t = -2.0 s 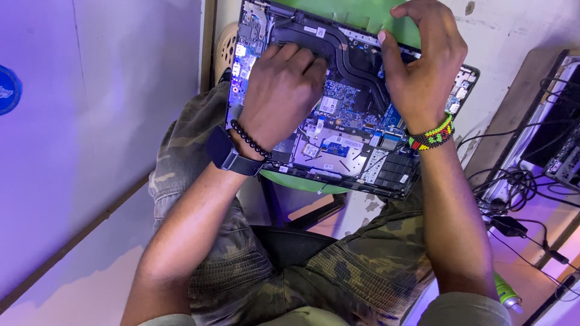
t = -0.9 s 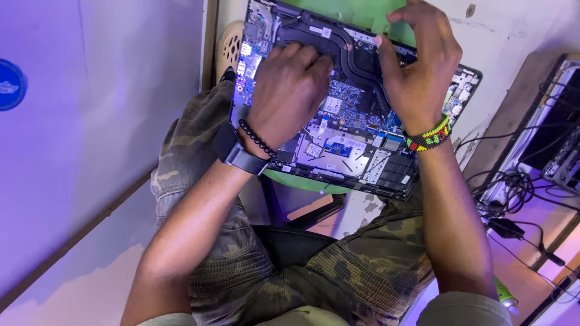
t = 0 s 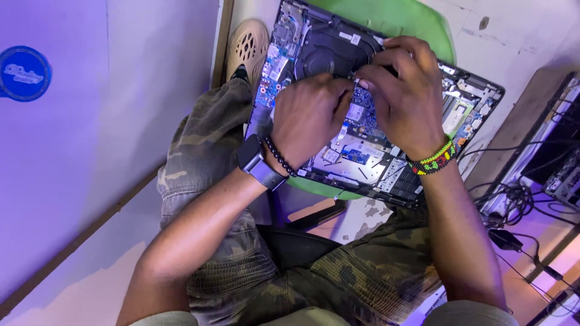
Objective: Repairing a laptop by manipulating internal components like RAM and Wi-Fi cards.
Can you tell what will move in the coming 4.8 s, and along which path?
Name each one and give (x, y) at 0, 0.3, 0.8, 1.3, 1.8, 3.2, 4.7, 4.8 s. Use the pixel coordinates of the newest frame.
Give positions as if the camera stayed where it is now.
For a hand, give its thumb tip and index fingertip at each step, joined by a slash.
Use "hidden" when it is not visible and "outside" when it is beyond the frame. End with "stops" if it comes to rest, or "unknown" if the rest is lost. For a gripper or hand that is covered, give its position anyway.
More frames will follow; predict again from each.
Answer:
left hand: (348, 94)/(349, 92) (351, 91)/(349, 85) (351, 88)/(349, 89) (349, 91)/(350, 86) (348, 92)/(351, 82) (356, 81)/(353, 75) (351, 43)/(354, 37) (354, 26)/(358, 20)
right hand: (367, 73)/(360, 70) (368, 75)/(360, 71) (363, 75)/(357, 70) (361, 73)/(354, 68) (365, 72)/(354, 68) (484, 41)/(483, 32) (439, 73)/(442, 68) (435, 74)/(440, 66)

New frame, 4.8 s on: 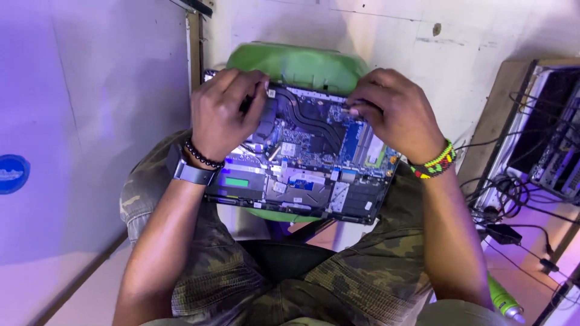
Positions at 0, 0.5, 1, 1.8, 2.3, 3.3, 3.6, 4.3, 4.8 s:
open laptop with exposed motherboard: (301, 149) (301, 150) (302, 152) (299, 156) (303, 154) (301, 153) (317, 172) (306, 152) (299, 165)
green plastic stool: (295, 136) (297, 130) (296, 135) (300, 148) stops
left hand: (262, 85)/(264, 80) (275, 51)/(273, 41) (308, 83)/(301, 75) (361, 129)/(361, 101) (369, 128)/(367, 98) (359, 111)/(364, 99) (311, 157)/(317, 134) (260, 204)/(246, 187) (238, 178)/(224, 158)
right hand: (351, 106)/(351, 100) (339, 119)/(330, 96) (351, 107)/(356, 81) (376, 65)/(381, 57) (403, 42)/(410, 36) (420, 31)/(424, 30) unknown

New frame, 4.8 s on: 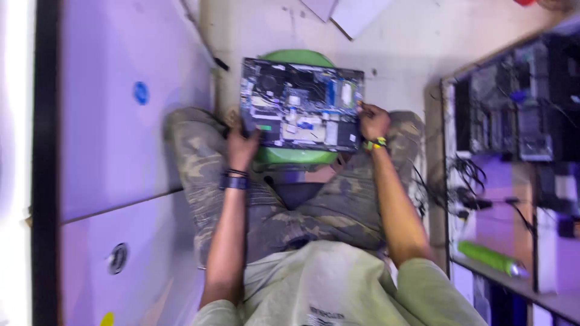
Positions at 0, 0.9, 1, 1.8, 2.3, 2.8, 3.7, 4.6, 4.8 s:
orange precision screwdriver: hidden outside outside outside (241, 211) (87, 245) (43, 240) (166, 215) (164, 214)
left hand: (260, 128)/(249, 120) (278, 131)/(278, 128) (260, 140)/(260, 135) (233, 154)/(225, 143) (200, 181)/(221, 160) (277, 152)/(281, 159) (276, 150)/(281, 147) (267, 171)/(265, 170) (267, 171)/(268, 168)
right hand: (360, 109)/(363, 104) (187, 175)/(179, 153) (121, 288)/(91, 251) outside (239, 185)/(227, 193) (10, 272)/outside outside (143, 220)/(152, 206) (147, 225)/(155, 206)

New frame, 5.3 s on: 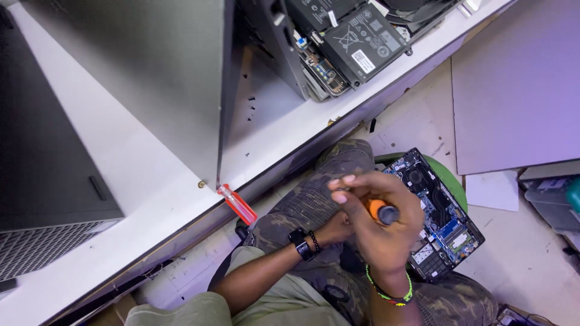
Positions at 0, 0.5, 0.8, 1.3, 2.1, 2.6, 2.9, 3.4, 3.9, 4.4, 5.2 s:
orange precision screwdriver: (377, 208) (318, 136) (296, 133) (325, 157) (375, 200) (399, 221) (391, 241) (409, 281) (432, 276) (428, 268) (425, 271)
left hand: (367, 225)/(363, 229) (365, 229)/(370, 227) (368, 229)/(375, 225) (363, 229)/(370, 225) (367, 231)/(367, 232) (361, 221)/(362, 219) (356, 225)/(357, 216) (408, 259)/(415, 262) (409, 265)/(412, 263) (403, 252)/(405, 250) (400, 251)/(401, 248)
right hand: (335, 190)/(347, 187) (269, 135)/(275, 144) (296, 137)/(294, 138) (282, 132)/(284, 132) (353, 198)/(369, 185) (366, 205)/(371, 204) (375, 220)/(378, 217) (397, 263)/(402, 263) (456, 289)/(445, 277) (450, 286)/(441, 272) (444, 286)/(437, 277)

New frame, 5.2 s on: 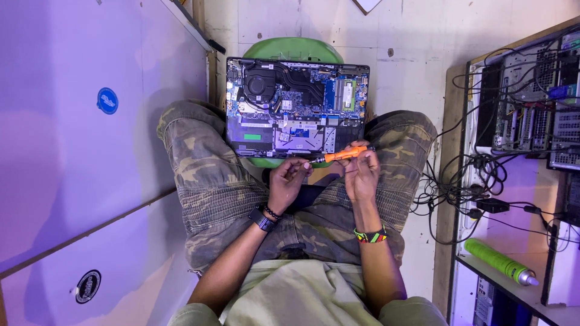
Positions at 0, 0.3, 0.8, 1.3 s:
orange precision screwdriver: (344, 154) (344, 154) (347, 149) (392, 88)
left hand: (306, 165)/(307, 161) (307, 167)/(307, 161) (316, 170)/(314, 156) (342, 134)/(344, 106)
right hand: (367, 153)/(359, 147) (364, 151)/(355, 146) (349, 151)/(355, 139) (390, 88)/(398, 80)

